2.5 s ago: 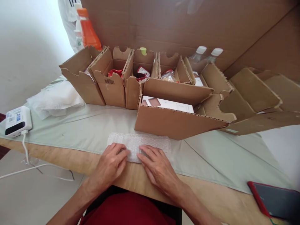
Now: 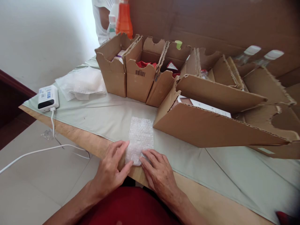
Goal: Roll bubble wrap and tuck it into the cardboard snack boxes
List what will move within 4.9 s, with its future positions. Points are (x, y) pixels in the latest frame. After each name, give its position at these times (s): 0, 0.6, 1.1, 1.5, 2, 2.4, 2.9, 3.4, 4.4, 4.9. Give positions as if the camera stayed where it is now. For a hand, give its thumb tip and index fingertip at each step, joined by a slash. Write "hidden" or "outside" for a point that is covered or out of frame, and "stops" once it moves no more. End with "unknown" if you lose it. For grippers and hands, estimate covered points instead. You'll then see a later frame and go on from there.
clear bubble wrap sheet: (141, 141) (143, 140) (142, 149) (145, 148) (162, 170) (180, 174) (291, 126) (244, 124) hidden hidden
cardboard box holding a white carton: (216, 119) (216, 119) (216, 119) (216, 119) (216, 119) (216, 119) (216, 119) (216, 119) (192, 151) (234, 177)
left hand: (129, 158)/(131, 144) (132, 145)/(137, 142) (134, 149)/(138, 145) (135, 153)/(136, 145) (163, 177)/(165, 168) (175, 180)/(175, 174) (163, 162)/(165, 160) (164, 165)/(169, 164) (158, 152)/(151, 135) (190, 169)/(183, 146)
right hand: (147, 163)/(140, 159) (150, 157)/(145, 152) (150, 157)/(145, 152) (151, 152)/(147, 147) (169, 176)/(165, 164) (207, 183)/(204, 179) outside (260, 127)/(248, 131) (229, 179)/(225, 172) outside/(269, 213)

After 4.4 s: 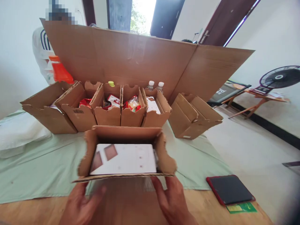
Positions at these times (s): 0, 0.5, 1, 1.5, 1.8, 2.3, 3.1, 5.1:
cardboard box holding a white carton: (127, 162) (154, 168) (196, 166) (201, 160) (203, 154) (197, 146) (179, 117) (173, 106)
cardboard box holding a white carton: (156, 109) (156, 109) (156, 109) (156, 109) (156, 109) (156, 109) (156, 109) (181, 174)
left hand: (102, 178)/(98, 162) (127, 180)/(123, 161) (159, 150)/(160, 134) (173, 154)/(157, 138) (185, 158)/(173, 140) (180, 151)/(172, 136) (174, 148)/(168, 136) (140, 181)/(135, 157)
right hand: (153, 172)/(152, 168) (183, 192)/(181, 183) (203, 205)/(211, 196) (211, 187)/(213, 182) (210, 178)/(214, 170) (199, 168)/(205, 166) (174, 139)/(172, 135) (200, 207)/(199, 195)

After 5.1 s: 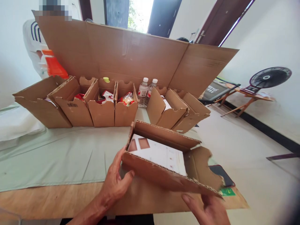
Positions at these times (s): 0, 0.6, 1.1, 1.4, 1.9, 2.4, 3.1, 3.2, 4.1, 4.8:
cardboard box holding a white carton: (169, 162) (145, 127) (154, 124) (148, 123) stops
clear bubble wrap sheet: hidden hidden hidden hidden hidden outside (113, 152) (112, 152) (85, 161) (88, 154)
left hand: (131, 168)/(128, 148) (125, 146)/(122, 134) (124, 147)/(118, 131) (86, 151)/(87, 136) (69, 168)/(73, 152) (39, 160)/(47, 149) (67, 159)/(70, 150) (71, 162)/(69, 151) (50, 210)/(40, 185) (79, 166)/(77, 150)
right hand: (184, 190)/(185, 181) (157, 144)/(158, 142) unknown

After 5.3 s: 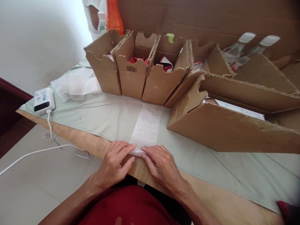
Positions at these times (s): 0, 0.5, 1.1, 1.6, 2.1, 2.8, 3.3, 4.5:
clear bubble wrap sheet: (146, 130) (146, 128) (148, 129) (148, 136) (146, 130) (172, 167) outside hidden
left hand: (130, 155)/(137, 146) (134, 138)/(138, 133) (137, 138)/(140, 130) (134, 147)/(140, 137) (133, 139)/(130, 126) (156, 166)/(163, 145) (187, 138)/(194, 120) (178, 138)/(180, 132)
right hand: (145, 152)/(139, 150) (149, 152)/(144, 146) (156, 147)/(153, 140) (155, 151)/(149, 145) (153, 139)/(149, 133) (172, 174)/(167, 162) outside (288, 133)/(292, 143)

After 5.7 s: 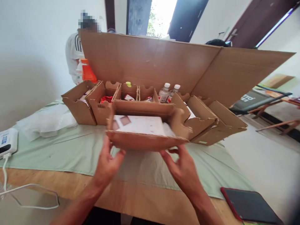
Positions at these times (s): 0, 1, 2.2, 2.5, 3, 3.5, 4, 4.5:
cardboard box holding a white carton: (146, 128) (187, 152) (174, 121) (169, 112) stops
cardboard box holding a red cracker bag: (148, 96) (148, 96) (148, 96) (148, 96) (148, 96) (147, 106) (169, 165) (185, 166)
left hand: (123, 148)/(115, 131) (150, 152)/(143, 135) (154, 146)/(153, 137) (154, 151)/(154, 140) (154, 154)/(158, 144) (156, 155)/(159, 147) (120, 152)/(118, 139) (141, 177)/(140, 154)
right hand: (161, 149)/(163, 144) (207, 181)/(207, 175) (176, 143)/(178, 149) (166, 143)/(164, 142) (162, 139)/(161, 131) (147, 115)/(146, 111) (199, 210)/(188, 197) (196, 198)/(198, 188)

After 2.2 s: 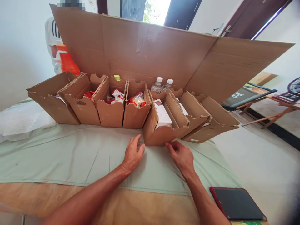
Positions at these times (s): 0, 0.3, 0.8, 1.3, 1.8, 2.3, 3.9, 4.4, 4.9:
cardboard box holding a white carton: (163, 120) (157, 110) stops
cardboard box holding a red cracker bag: (136, 106) (136, 106) (136, 106) (139, 104) (160, 167) (172, 166) hidden (170, 129) (170, 129)
left hand: (143, 147)/(143, 136) (143, 152)/(144, 140) (144, 155)/(148, 144) (145, 156)/(149, 147) (101, 157)/(100, 142) (125, 185)/(125, 157) unknown
right hand: (167, 143)/(169, 149) (157, 143)/(155, 142) (153, 138)/(152, 129) (135, 113)/(135, 108) (187, 224)/(175, 209) (185, 203)/(188, 191) unknown

